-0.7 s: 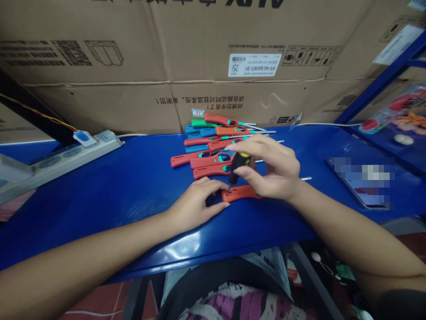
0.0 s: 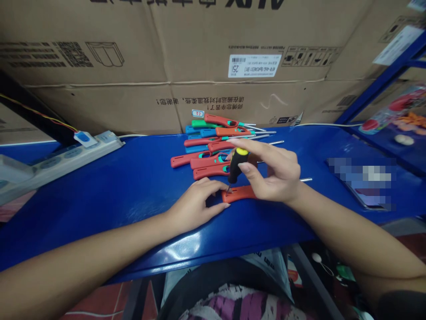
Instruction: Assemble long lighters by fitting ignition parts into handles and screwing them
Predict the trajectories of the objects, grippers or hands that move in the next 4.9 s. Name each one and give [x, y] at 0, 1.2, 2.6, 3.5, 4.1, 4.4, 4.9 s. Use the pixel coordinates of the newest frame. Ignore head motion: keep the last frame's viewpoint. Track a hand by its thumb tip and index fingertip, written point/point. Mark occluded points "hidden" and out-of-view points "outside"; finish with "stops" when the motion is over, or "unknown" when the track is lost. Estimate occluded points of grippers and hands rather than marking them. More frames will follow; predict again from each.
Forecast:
right hand: [239, 166]/[229, 143] [236, 170]/[225, 145] [245, 166]/[225, 149] [239, 168]/[224, 146] [242, 170]/[223, 151] [233, 176]/[226, 157] [221, 179]/[218, 160]

